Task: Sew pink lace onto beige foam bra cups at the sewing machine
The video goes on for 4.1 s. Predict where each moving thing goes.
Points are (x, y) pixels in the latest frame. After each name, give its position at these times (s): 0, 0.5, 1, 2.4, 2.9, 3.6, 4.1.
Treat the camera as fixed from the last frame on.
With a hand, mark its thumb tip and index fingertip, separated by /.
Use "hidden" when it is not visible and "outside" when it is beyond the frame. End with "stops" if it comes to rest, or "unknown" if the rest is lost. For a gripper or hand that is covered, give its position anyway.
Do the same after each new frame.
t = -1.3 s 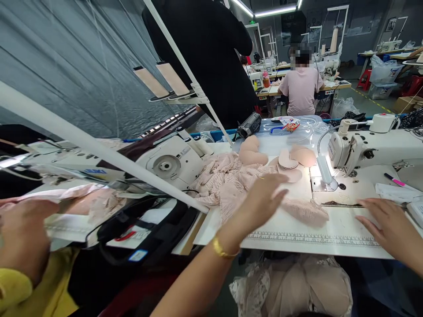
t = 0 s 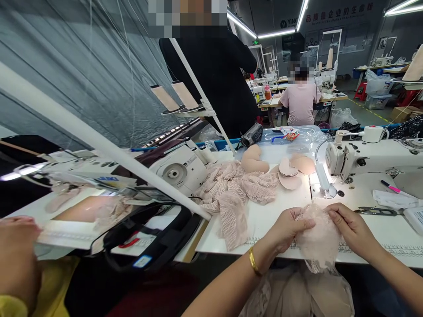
pink lace piece: (319, 240) (310, 225) (310, 206) (320, 211) (316, 212) (314, 208) (297, 186)
beige foam bra cup: hidden (290, 180) (292, 181) (297, 210) (305, 213) hidden hidden
left hand: (318, 221)/(312, 215) (307, 206)/(299, 202) (289, 189)/(288, 186) (302, 199)/(301, 195) (319, 214)/(314, 198) (306, 202)/(306, 202) (311, 209)/(313, 211)
right hand: (328, 212)/(323, 217) (328, 198)/(327, 208) (330, 195)/(328, 204) (335, 194)/(325, 204) (325, 216)/(322, 219) (332, 202)/(312, 202) (328, 205)/(316, 206)

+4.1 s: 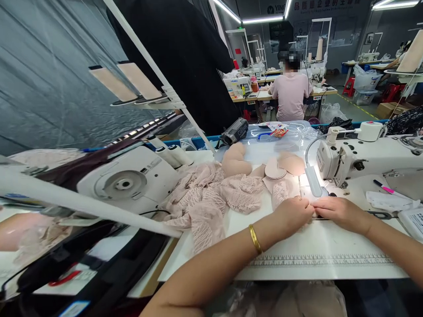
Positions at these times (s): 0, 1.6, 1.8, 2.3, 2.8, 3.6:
pink lace piece: (287, 191) (290, 184) (290, 183) (287, 183) (296, 232) (314, 236)
beige foam bra cup: hidden hidden hidden hidden (301, 238) (320, 245)
left hand: (303, 216)/(305, 219) (315, 203)/(313, 204) (316, 201)/(313, 202) (304, 197)/(308, 199) (295, 239)/(305, 234) (300, 222)/(306, 216)
right hand: (322, 212)/(308, 214) (328, 203)/(320, 203) (328, 203)/(320, 203) (327, 203)/(322, 206) (314, 247)/(313, 217) (331, 252)/(324, 232)

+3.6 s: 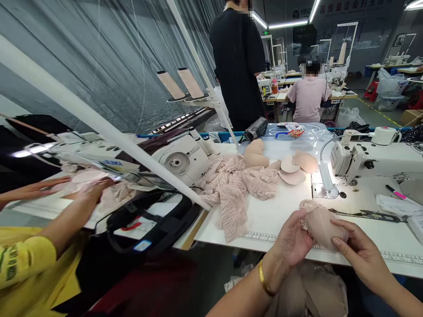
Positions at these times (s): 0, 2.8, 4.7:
pink lace piece: (320, 223) (330, 212) (333, 199)
beige foam bra cup: (325, 228) (327, 204) (328, 196)
right hand: (334, 239)/(330, 223) (342, 201)/(328, 203) (348, 197)/(338, 194)

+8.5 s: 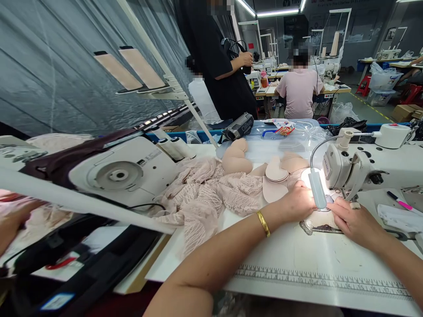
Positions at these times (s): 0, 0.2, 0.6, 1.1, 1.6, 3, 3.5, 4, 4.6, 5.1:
pink lace piece: hidden hidden (199, 252) (216, 276) (297, 272) (300, 214) (287, 197) (288, 195) (287, 193) (291, 185)
beige foam bra cup: hidden hidden (275, 196) (275, 196) (275, 196) (304, 221) hidden hidden hidden hidden
left hand: (314, 202)/(314, 207) (312, 212)/(313, 214) (248, 240)/(250, 226) (232, 242)/(237, 240) (290, 235)/(288, 241) (292, 227)/(290, 235) (309, 218)/(310, 224) (311, 216)/(310, 222) (314, 216)/(312, 220) (319, 208)/(316, 213)

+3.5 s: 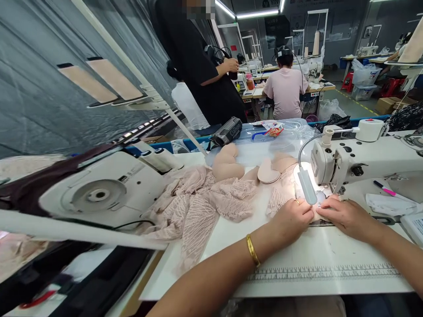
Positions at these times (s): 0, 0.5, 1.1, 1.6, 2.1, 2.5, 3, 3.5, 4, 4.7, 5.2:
pink lace piece: (282, 197) (281, 195) (281, 194) (284, 186) (286, 183) (287, 179) (292, 215) (303, 239) (309, 244) (309, 243) (312, 239)
beige foam bra cup: hidden hidden hidden hidden hidden hidden (300, 219) (307, 237) (314, 244) (314, 242) (317, 239)
left hand: (304, 215)/(305, 221) (306, 213)/(305, 219) (308, 212)/(307, 217) (312, 205)/(310, 209) (312, 208)/(312, 206) (307, 199)/(306, 202) (320, 265)/(322, 249) (276, 216)/(291, 217) (299, 235)/(304, 219) (302, 231)/(306, 216) (305, 223)/(308, 212)
right hand: (330, 212)/(317, 215) (328, 212)/(315, 211) (328, 211)/(316, 210) (327, 207)/(317, 206) (329, 210)/(318, 209) (328, 209)/(317, 207) (310, 221)/(309, 210) (332, 256)/(323, 253) (328, 247)/(328, 214) (328, 244)/(327, 214) (330, 239)/(328, 213)

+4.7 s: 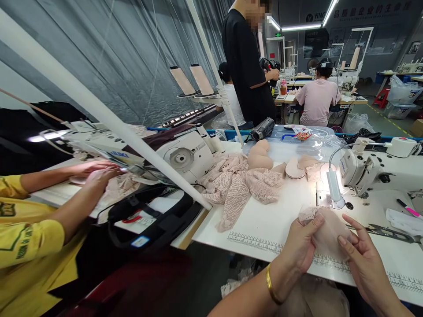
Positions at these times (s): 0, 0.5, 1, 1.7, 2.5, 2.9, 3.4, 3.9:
pink lace piece: (325, 232) (328, 229) (329, 229) (339, 252) (350, 244) (350, 243) (338, 226) (336, 223)
beige foam bra cup: (330, 232) (332, 230) (333, 229) (333, 232) (341, 225) (342, 225) (335, 213) (335, 210)
left hand: (324, 215)/(325, 209) (327, 211)/(328, 207) (328, 206)/(331, 206) (323, 241)/(325, 247) (333, 237)/(336, 241) (332, 236)/(335, 240) (320, 215)/(320, 219) (318, 211)/(322, 215)
right hand: (342, 237)/(343, 216) (344, 233)/(344, 215) (341, 237)/(343, 216) (343, 213)/(330, 216) (348, 212)/(333, 209) (349, 209)/(337, 211) unknown

